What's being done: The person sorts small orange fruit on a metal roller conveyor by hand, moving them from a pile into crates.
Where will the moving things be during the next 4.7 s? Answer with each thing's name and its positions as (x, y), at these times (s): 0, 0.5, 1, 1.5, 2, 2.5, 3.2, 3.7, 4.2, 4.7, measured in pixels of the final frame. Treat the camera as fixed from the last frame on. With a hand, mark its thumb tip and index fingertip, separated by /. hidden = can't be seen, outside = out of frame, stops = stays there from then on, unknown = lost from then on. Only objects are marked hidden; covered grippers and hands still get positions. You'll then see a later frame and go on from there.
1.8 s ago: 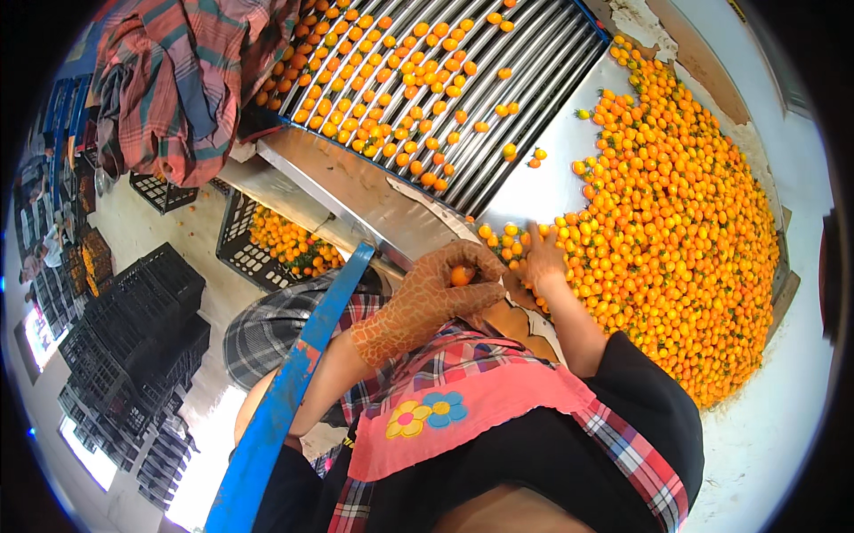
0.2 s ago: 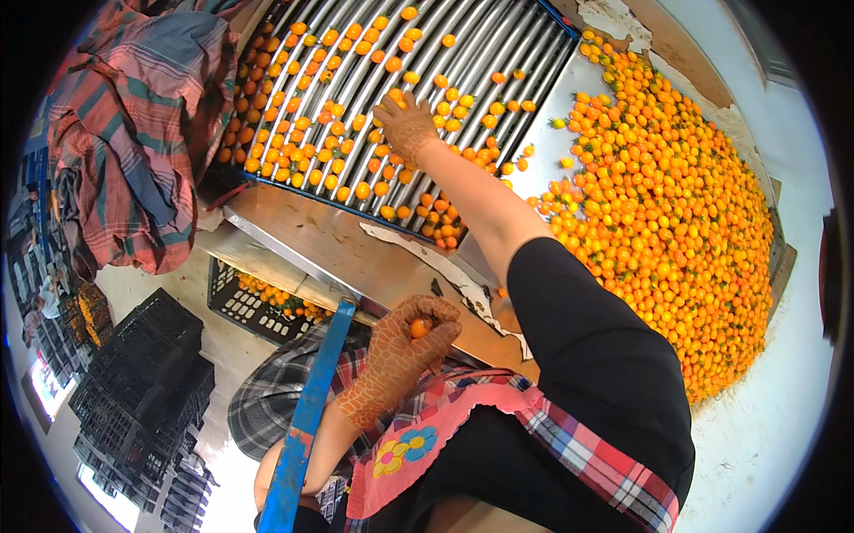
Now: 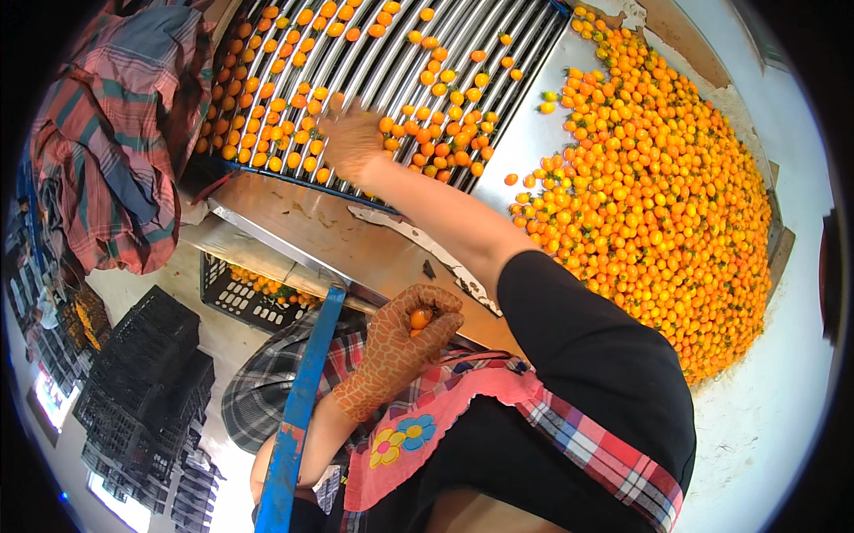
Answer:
small orange fruit: (420, 318) (426, 319) (446, 319) hidden hidden hidden (438, 321) (437, 321) (435, 318) (433, 335)
left hand: (455, 317)/(451, 306) (462, 319)/(458, 307) (485, 323)/(480, 310) (475, 295)/(477, 286) (495, 287)/(494, 276) (493, 306)/(490, 291) (474, 325)/(470, 311) (476, 320)/(473, 308) (473, 316)/(471, 303) (437, 283)/(458, 284)
right hand: (335, 142)/(321, 114) (412, 193)/(393, 172) (442, 221)/(432, 198) (493, 264)/(520, 230) (510, 193)/(537, 162) (523, 155)/(537, 146) (456, 196)/(481, 180) (382, 174)/(381, 164) (409, 179)/(412, 170) (422, 180)/(419, 175)

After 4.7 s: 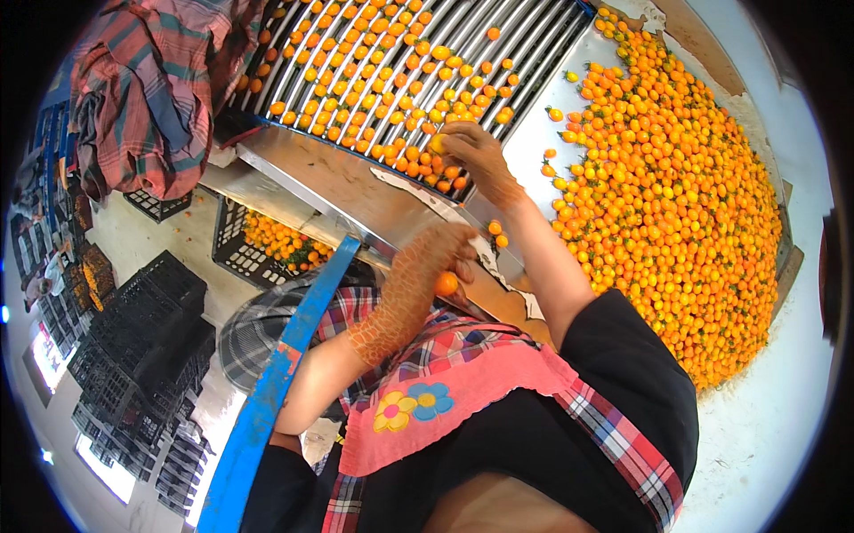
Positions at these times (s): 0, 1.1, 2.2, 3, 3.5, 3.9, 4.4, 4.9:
small orange fruit: (446, 282) (449, 282) (450, 297) (450, 303) hidden hidden hidden hidden
small yellow fruit: (439, 143) hidden (436, 269) (440, 273) hidden hidden hidden hidden
small orange fruit: hidden (445, 143) (464, 253) (461, 262) hidden hidden hidden hidden
small yellow fruit: hidden hidden hidden (414, 135) (208, 274) hidden hidden hidden
left hand: (454, 227)/(474, 236) (465, 260)/(477, 239) (474, 252)/(482, 247) (481, 270)/(479, 265) (302, 352)/(293, 333) (256, 280)/(231, 260) (314, 229)/(299, 194) (336, 220)/(324, 182)
right hand: (445, 146)/(441, 143) (447, 148)/(447, 136) (438, 147)/(436, 144) (396, 155)/(404, 146) (215, 289)/(214, 259) (303, 158)/(302, 139) (401, 141)/(395, 104) (542, 144)/(570, 137)

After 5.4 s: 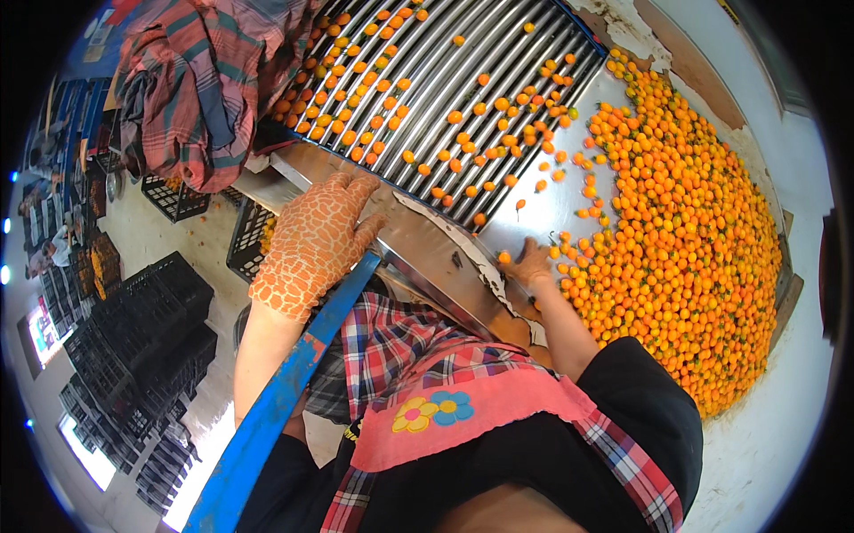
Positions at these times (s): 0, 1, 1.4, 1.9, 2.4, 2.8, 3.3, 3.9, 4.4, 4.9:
small yellow-green fruit: hidden hidden hidden (517, 96) (386, 140) hidden hidden hidden hidden (271, 148)
left hand: (375, 219)/(367, 182) (356, 198)/(353, 168) (346, 175)/(345, 146) (327, 182)/(326, 152) (377, 146)/(352, 110) (321, 133)/(320, 114) (280, 138)/(283, 120) (241, 148)/(246, 129) (278, 111)/(287, 87) (273, 103)/(286, 75)
right hand: (503, 254)/(526, 239) (534, 205)/(554, 200) (532, 160)/(540, 160) (522, 103)/(516, 91) (387, 156)/(388, 124) (419, 148)/(427, 120) (453, 148)/(455, 116) (361, 158)/(343, 135) (460, 220)/(450, 200) (516, 265)/(550, 265)

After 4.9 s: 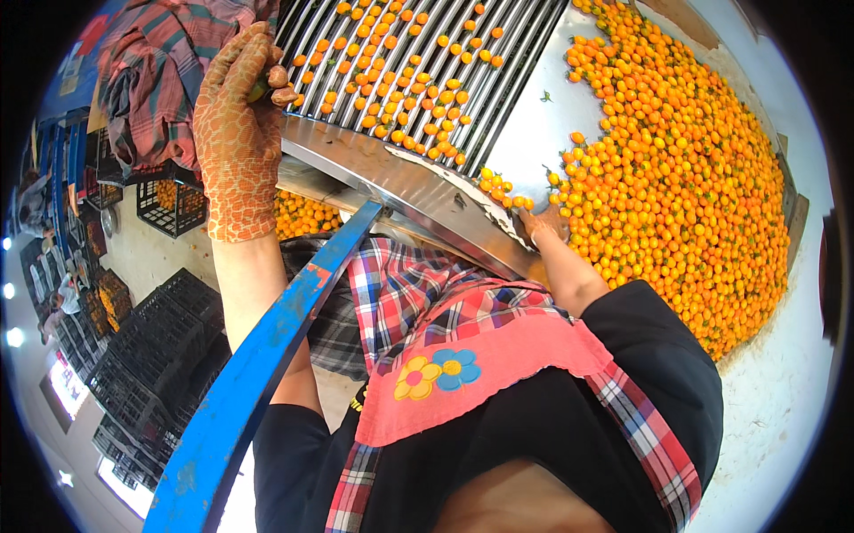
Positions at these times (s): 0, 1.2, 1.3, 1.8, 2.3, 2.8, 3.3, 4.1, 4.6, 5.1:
small yellow-green fruit: (258, 91) (245, 94) (239, 103) (264, 83) (268, 82) (268, 93) (268, 90) (272, 97) (294, 83) (275, 102)
left hand: (256, 47)/(265, 26) (239, 52)/(246, 37) (233, 58)/(241, 42) (260, 40)/(269, 22) (264, 41)/(273, 23) (264, 50)/(272, 34) (266, 47)/(275, 31) (269, 58)/(276, 39) (294, 37)/(299, 24) (271, 63)/(280, 44)
right hand: (521, 207)/(556, 205) (550, 165)/(563, 177) (546, 165)/(562, 175) (512, 150)/(513, 142) (483, 167)/(487, 161) (457, 147)/(463, 127) (481, 88)/(486, 68) (424, 126)/(424, 116) (451, 169)/(437, 150) (474, 102)/(443, 71)

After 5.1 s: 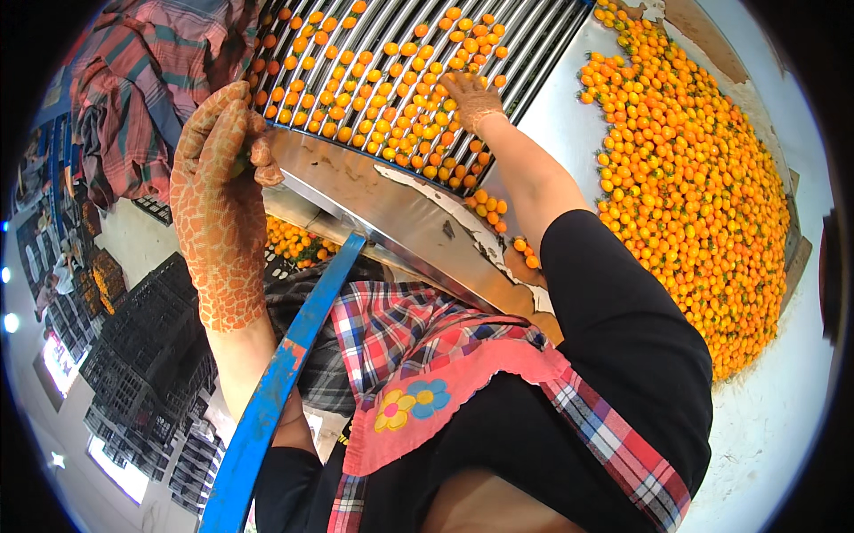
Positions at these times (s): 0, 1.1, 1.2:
small yellow-green fruit: (240, 167) (217, 195) (219, 193)
left hand: (230, 123)/(242, 88) (193, 146)/(208, 111) (192, 147)/(205, 115)
right hand: (475, 114)/(444, 78) (466, 108)/(472, 101) (461, 99)/(466, 93)

